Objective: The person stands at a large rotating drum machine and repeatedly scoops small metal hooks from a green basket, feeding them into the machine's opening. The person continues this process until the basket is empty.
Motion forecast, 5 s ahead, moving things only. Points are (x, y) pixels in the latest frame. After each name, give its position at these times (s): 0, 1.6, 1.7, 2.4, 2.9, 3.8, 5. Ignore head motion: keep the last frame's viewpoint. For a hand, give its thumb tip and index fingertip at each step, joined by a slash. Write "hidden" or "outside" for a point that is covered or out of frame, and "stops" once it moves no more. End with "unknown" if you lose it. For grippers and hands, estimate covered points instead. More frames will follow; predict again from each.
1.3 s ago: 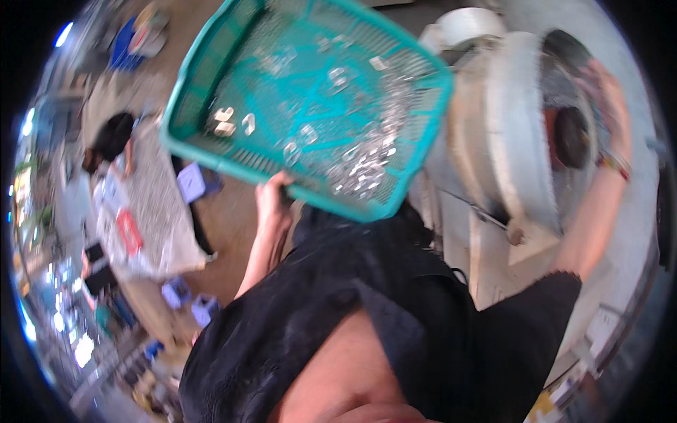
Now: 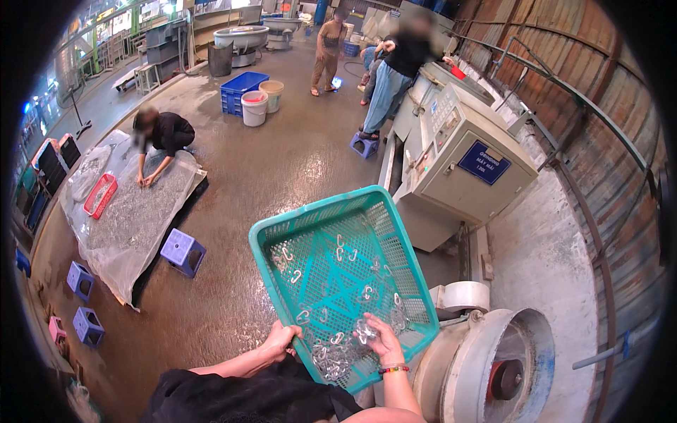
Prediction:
green plastic basket: (341, 286) (354, 299) (357, 301) (340, 301) (351, 305) (353, 298) (347, 300)
handful of metal hooks: (365, 331) (444, 316) (462, 318) (545, 348) hidden hidden hidden
handful of metal hooks: hidden hidden hidden hidden hidden (355, 327) (537, 376)
right hand: (369, 323)/(367, 315) (452, 317)/(449, 306) (470, 319)/(468, 307) (551, 341)/(550, 339) (503, 299)/(496, 289) (352, 336)/(357, 335) (539, 369)/(545, 372)

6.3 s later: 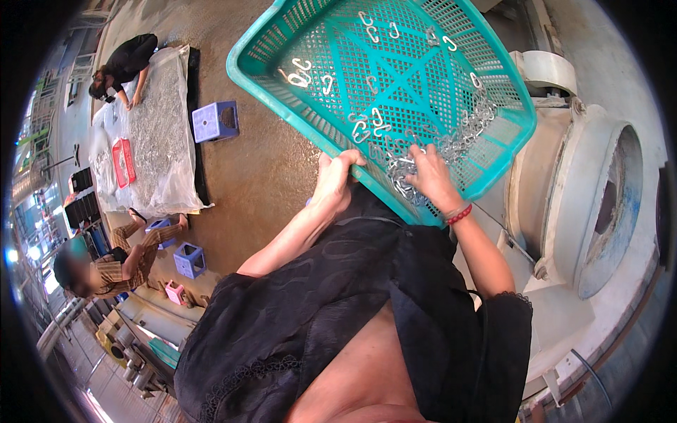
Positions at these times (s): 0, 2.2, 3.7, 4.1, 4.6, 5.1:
green plastic basket: (386, 95) (413, 85) (424, 78) (423, 78) (413, 80) (410, 89)
left hand: (360, 160)/(357, 149) (376, 148)/(372, 143) (358, 132)/(362, 117) (363, 136)/(361, 127) (376, 151)/(374, 146) (378, 153)/(374, 148)
right hand: (413, 175)/(417, 150) (635, 131)/(638, 114) (627, 289)/(631, 278) (626, 270)/(624, 265) (476, 93)/(499, 70) (451, 169)/(452, 137)

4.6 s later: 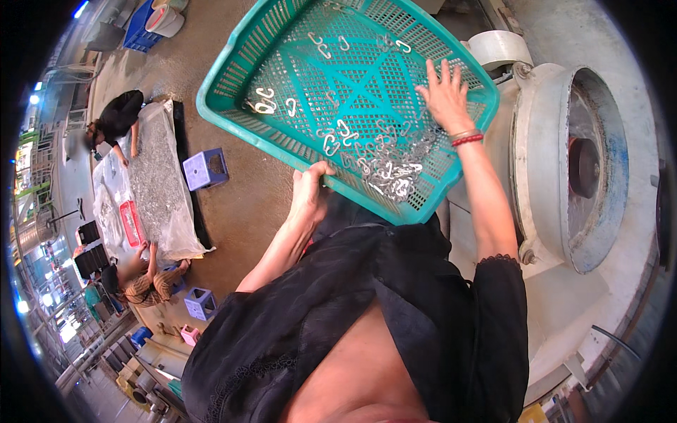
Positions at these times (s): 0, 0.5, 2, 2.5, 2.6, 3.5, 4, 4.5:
green plastic basket: (349, 97) (349, 106) (353, 94) (351, 100) (348, 95) (327, 109) (351, 97) (367, 85)
handful of metal hooks: hidden (409, 155) (608, 126) hidden hidden hidden hidden hidden
handful of metal hooks: hidden hidden hidden hidden hidden hidden (400, 136) (591, 96)
left hand: (329, 169)/(328, 166) (332, 171)/(328, 167) (312, 172)/(310, 164) (334, 174)/(328, 169) (335, 169)/(330, 162) (311, 169)/(311, 162) (317, 163)/(313, 159) (313, 161)/(312, 154)
right hand: (421, 93)/(437, 64) (416, 172)/(409, 142) (614, 120)/(611, 117) (643, 137)/(641, 128) (625, 96)/(618, 78) (370, 173)/(345, 165) (391, 147)/(394, 137) (586, 107)/(584, 98)

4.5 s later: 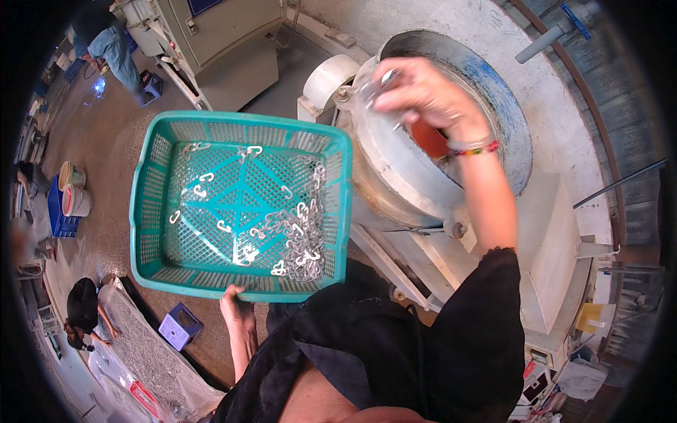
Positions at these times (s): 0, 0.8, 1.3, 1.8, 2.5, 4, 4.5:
green plastic basket: (241, 206) (231, 233) (222, 235) (208, 229) (225, 232) (248, 202) (247, 223)
handful of metal hooks: (381, 90) (428, 89) hidden hidden hidden hidden hidden
left hand: (239, 288)/(237, 282) (250, 293)/(246, 291) (253, 288)/(252, 286) (251, 281)/(237, 272) (263, 285)/(258, 281) (239, 282)/(235, 266) (260, 284)/(255, 278)
right hand: (380, 105)/(378, 96) (431, 76)/(425, 73) (433, 76)/(428, 67) (281, 189)/(280, 163) (276, 208)/(269, 192) (517, 135)/(517, 127) (489, 101)/(486, 88)

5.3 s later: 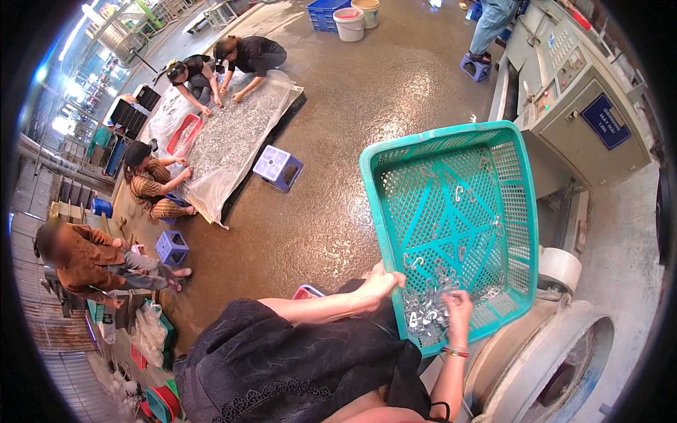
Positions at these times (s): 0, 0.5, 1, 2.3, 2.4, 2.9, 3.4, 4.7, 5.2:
green plastic basket: (450, 233) (445, 238) (456, 236) (438, 255) (440, 255) (450, 256) (445, 245) (451, 245) (450, 245)
handful of metal hooks: (450, 293) (483, 291) (536, 313) hidden hidden hidden hidden hidden hidden
left hand: (400, 280)/(401, 276) (396, 276)/(397, 268) (390, 263)/(394, 256) (404, 304)/(403, 298) (402, 304)/(402, 297) (396, 295)/(394, 292) (377, 277)/(381, 270) (417, 295)/(417, 289) (415, 294)/(414, 284)
right hand: (447, 298)/(454, 293) (495, 281)/(485, 274) (552, 301)/(542, 291) (579, 388)/(580, 385) (582, 393)/(583, 389) (498, 305)/(516, 282) (417, 300)/(426, 289) (554, 289)/(565, 272) (587, 297)/(596, 282)

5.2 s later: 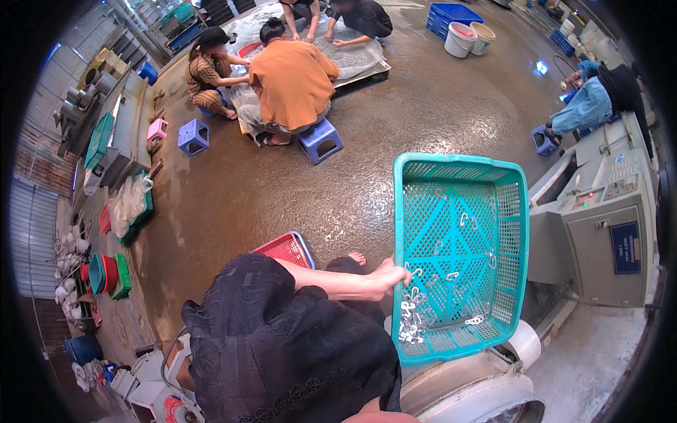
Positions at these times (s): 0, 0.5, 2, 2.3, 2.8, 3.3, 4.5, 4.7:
green plastic basket: (459, 256) (490, 249) (485, 263) (486, 265) (483, 254) (475, 251) (475, 259) (470, 252)
handful of metal hooks: hidden hidden (459, 322) (477, 323) outside outside hidden hidden
left hand: (407, 280)/(410, 272) (439, 262)/(443, 256) (428, 273)/(435, 263) (427, 273)/(435, 260) (424, 239)/(427, 237) (417, 246)/(423, 238) (426, 260)/(429, 257) (423, 257)/(424, 252)
right hand: (539, 373)/(551, 368) (472, 303)/(492, 304) (474, 318)/(475, 315) (489, 316)/(487, 312) (564, 421)/(561, 411) outside (443, 307)/(461, 289) (449, 306)/(457, 299)

